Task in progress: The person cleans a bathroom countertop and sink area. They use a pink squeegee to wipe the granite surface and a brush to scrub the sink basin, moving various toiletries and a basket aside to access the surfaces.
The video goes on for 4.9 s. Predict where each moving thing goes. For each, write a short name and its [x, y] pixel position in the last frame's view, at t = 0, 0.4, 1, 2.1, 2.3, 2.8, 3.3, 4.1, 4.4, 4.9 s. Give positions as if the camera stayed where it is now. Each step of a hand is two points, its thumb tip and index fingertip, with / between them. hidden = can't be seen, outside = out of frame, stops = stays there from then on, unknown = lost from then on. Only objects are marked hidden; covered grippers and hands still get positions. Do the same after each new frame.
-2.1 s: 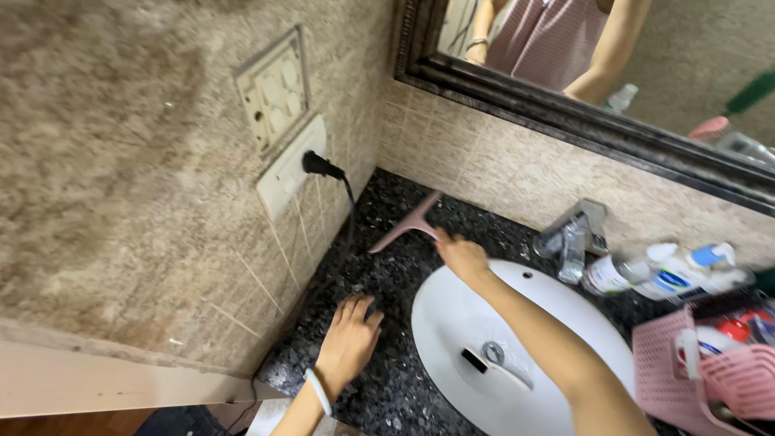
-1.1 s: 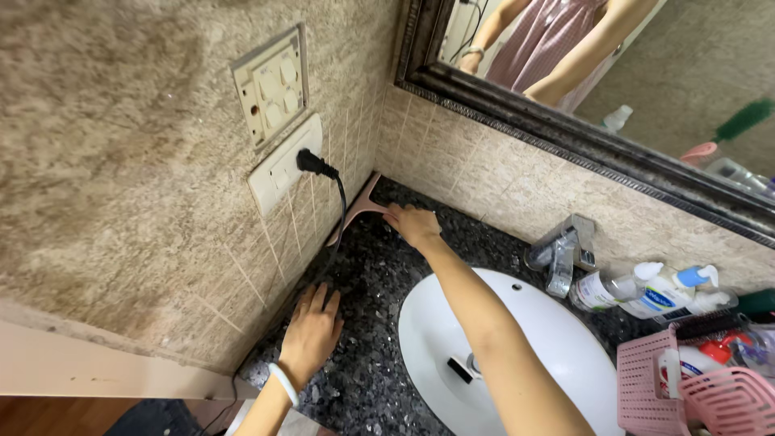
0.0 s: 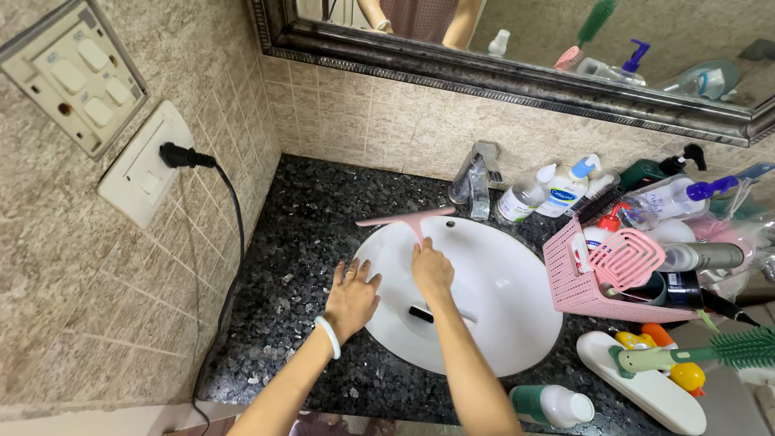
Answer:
pink squeegee: [412, 220] [394, 237] [258, 229] [248, 366] [267, 368] [355, 332] [417, 320] [349, 335] [270, 387] [388, 272]
left hand: [376, 299]/[376, 275] [350, 293]/[346, 260] [278, 327]/[249, 295] outside/[286, 435] outside outside outside outside/[308, 432] outside [314, 409]/[301, 392]
right hand: [418, 246]/[427, 247] [406, 268]/[418, 265] [285, 237]/[285, 222] [277, 353]/[284, 336] [303, 360]/[302, 343] [383, 317]/[376, 297] [438, 310]/[430, 294] [377, 321]/[380, 295] [286, 374]/[300, 336] [402, 268]/[422, 248]

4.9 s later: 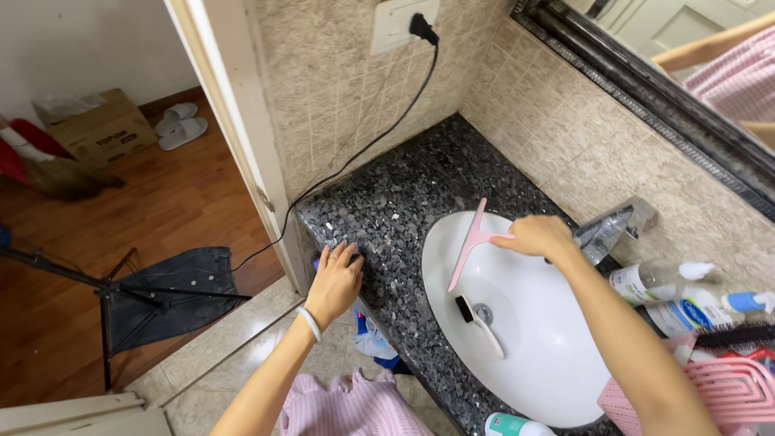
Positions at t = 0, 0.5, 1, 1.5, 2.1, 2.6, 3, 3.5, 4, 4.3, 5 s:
pink squeegee: [476, 237] [418, 196] [444, 188] [499, 177] [456, 127] [532, 208] [525, 225] [495, 229] [469, 226] [510, 288] [469, 292]
left hand: [357, 272]/[358, 256] [376, 238]/[380, 220] [388, 196]/[393, 179] [399, 189]/[404, 174] [397, 189]/[405, 175] [442, 217]/[452, 206] [450, 244]/[459, 233] [440, 258]/[448, 247] [434, 247]/[441, 236] [429, 239]/[435, 228] [418, 247]/[418, 237]
right hand: [490, 241]/[516, 243] [434, 207]/[453, 221] [464, 200]/[472, 205] [506, 185]/[518, 213] [464, 137]/[479, 167] [538, 219]/[539, 249] [523, 240]/[518, 268] [493, 253]/[486, 278] [470, 249]/[472, 273] [510, 307]/[494, 331] [473, 303]/[476, 334]

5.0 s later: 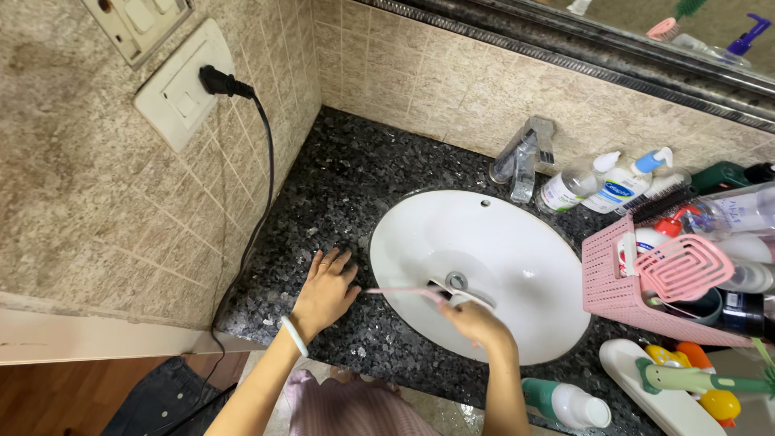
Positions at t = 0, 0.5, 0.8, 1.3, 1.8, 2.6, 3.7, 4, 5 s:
pink squeegee: [426, 292] [411, 211] [409, 231] [349, 184] [338, 179] [391, 164] [279, 234] [338, 240] [449, 271]
left hand: [357, 288]/[352, 275] [356, 282]/[352, 265] [368, 283]/[368, 263] [357, 293]/[354, 275] [318, 273]/[315, 253] [345, 279]/[346, 260] [295, 320]/[294, 314] [270, 331]/[268, 322] [304, 321]/[302, 311]
right hand: [435, 302]/[453, 326] [420, 231]/[415, 256] [419, 244]/[433, 267] [366, 191]/[386, 204] [364, 192]/[380, 186] [410, 181]/[418, 180] [300, 233]/[322, 232] [364, 241]/[375, 239] [477, 266]/[499, 251]

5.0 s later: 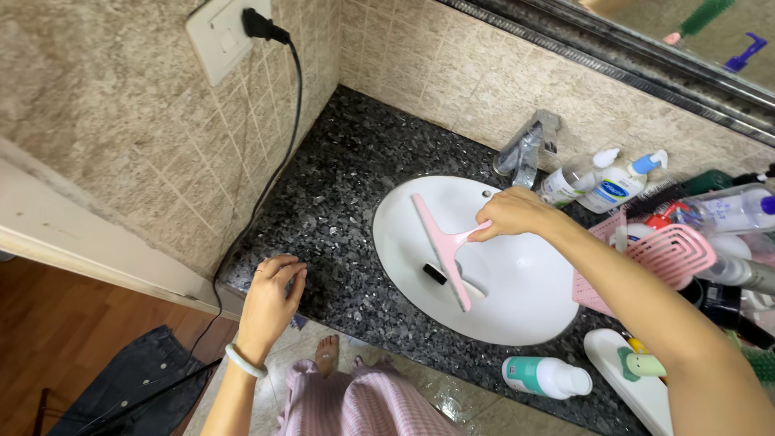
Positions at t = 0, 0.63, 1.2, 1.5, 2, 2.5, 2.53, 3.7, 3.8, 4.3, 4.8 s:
pink squeegee: [446, 246] [490, 257] [456, 264] [461, 270] stops
pink basket of toiletries: [666, 257] [666, 257] [666, 257] [666, 257] [666, 257] [666, 257] [666, 257] [666, 257] [666, 257] [678, 296] [702, 292]
white bottle with teal label: [545, 377] [545, 377] [545, 377] [545, 377] [545, 377] [547, 393] [550, 395] [589, 395] stops
left hand: [301, 274]/[301, 266] [328, 266]/[329, 257] [352, 255]/[354, 245] [369, 261]/[371, 252] [463, 305]/[469, 295] [533, 413]/[555, 375] [537, 415]/[558, 377] [607, 202]/[573, 228] [627, 196]/[581, 224] [681, 203]/[674, 233] [705, 189]/[705, 230]
right hand: [474, 242]/[496, 231] [494, 261]/[506, 244] [484, 261]/[478, 249] [491, 275]/[487, 262] [573, 301]/[565, 267] [527, 407]/[569, 398] [531, 408]/[574, 400] outside outside outside outside

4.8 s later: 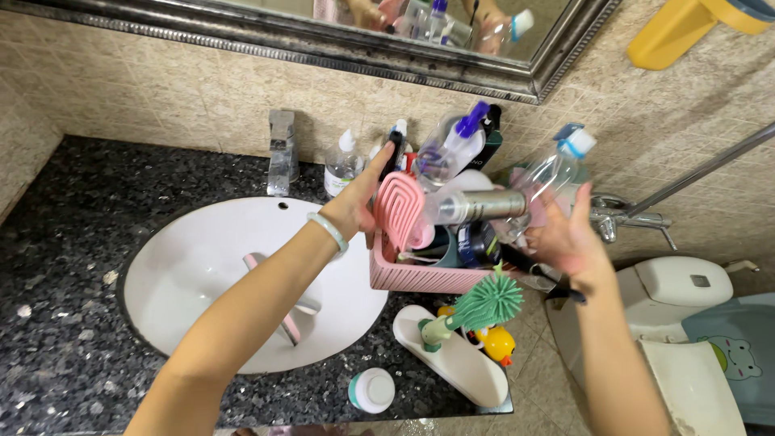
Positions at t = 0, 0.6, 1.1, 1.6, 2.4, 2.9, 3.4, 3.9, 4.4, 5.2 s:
pink basket of toiletries: [442, 236] [398, 196] [187, 215] [99, 210] [80, 180] [71, 173] stops
green bottle brush: [475, 310] [475, 310] [475, 310] [475, 310] [475, 310] [475, 310] [461, 307] [195, 215] outside outside
white oval case: [452, 357] [452, 357] [452, 357] [452, 357] [452, 357] [452, 357] [437, 359] [381, 277] [26, 279] [25, 272]
left hand: [389, 142]/[410, 180] [278, 78]/[332, 117] outside/[28, 172] outside outside [149, 233]/[138, 220] [437, 347]/[459, 293] [235, 247]/[242, 241] outside outside
right hand: [592, 180]/[516, 176] [576, 51]/[488, 99] [247, 28]/[239, 100] [83, 39]/[116, 94] [21, 32]/[94, 50] [125, 295]/[151, 244] [435, 392]/[475, 354] [391, 318]/[402, 265] [54, 310]/[44, 259] [260, 278]/[251, 250]

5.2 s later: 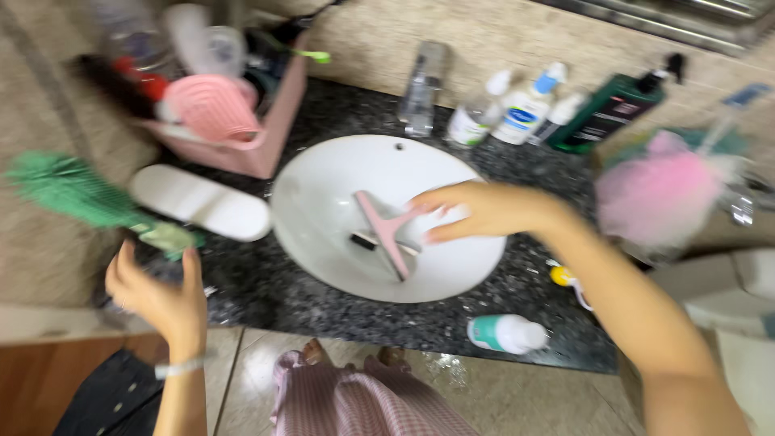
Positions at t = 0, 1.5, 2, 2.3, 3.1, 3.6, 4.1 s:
white bottle with teal label: [506, 333] [134, 277] [134, 270] [134, 270] [134, 270] [134, 270] hidden
yellow duck toy water gun: [569, 281] [205, 285] [228, 272] stops
clear pump bottle: [475, 117] [475, 117] [475, 117] [474, 113] [355, 89] [361, 81] [361, 81]
left hand: [196, 254]/[142, 244] [172, 279]/[121, 266] [179, 307]/[89, 324] [207, 306]/[128, 324] [249, 304]/[193, 303] [305, 274]/[270, 256] [495, 207]/[468, 171]
right hand: [440, 242]/[420, 210] [228, 308]/[220, 243] [395, 146]/[470, 137] [458, 115]/[525, 101] [344, 98]/[392, 61] [369, 129]/[393, 101] [545, 208]/[567, 193]

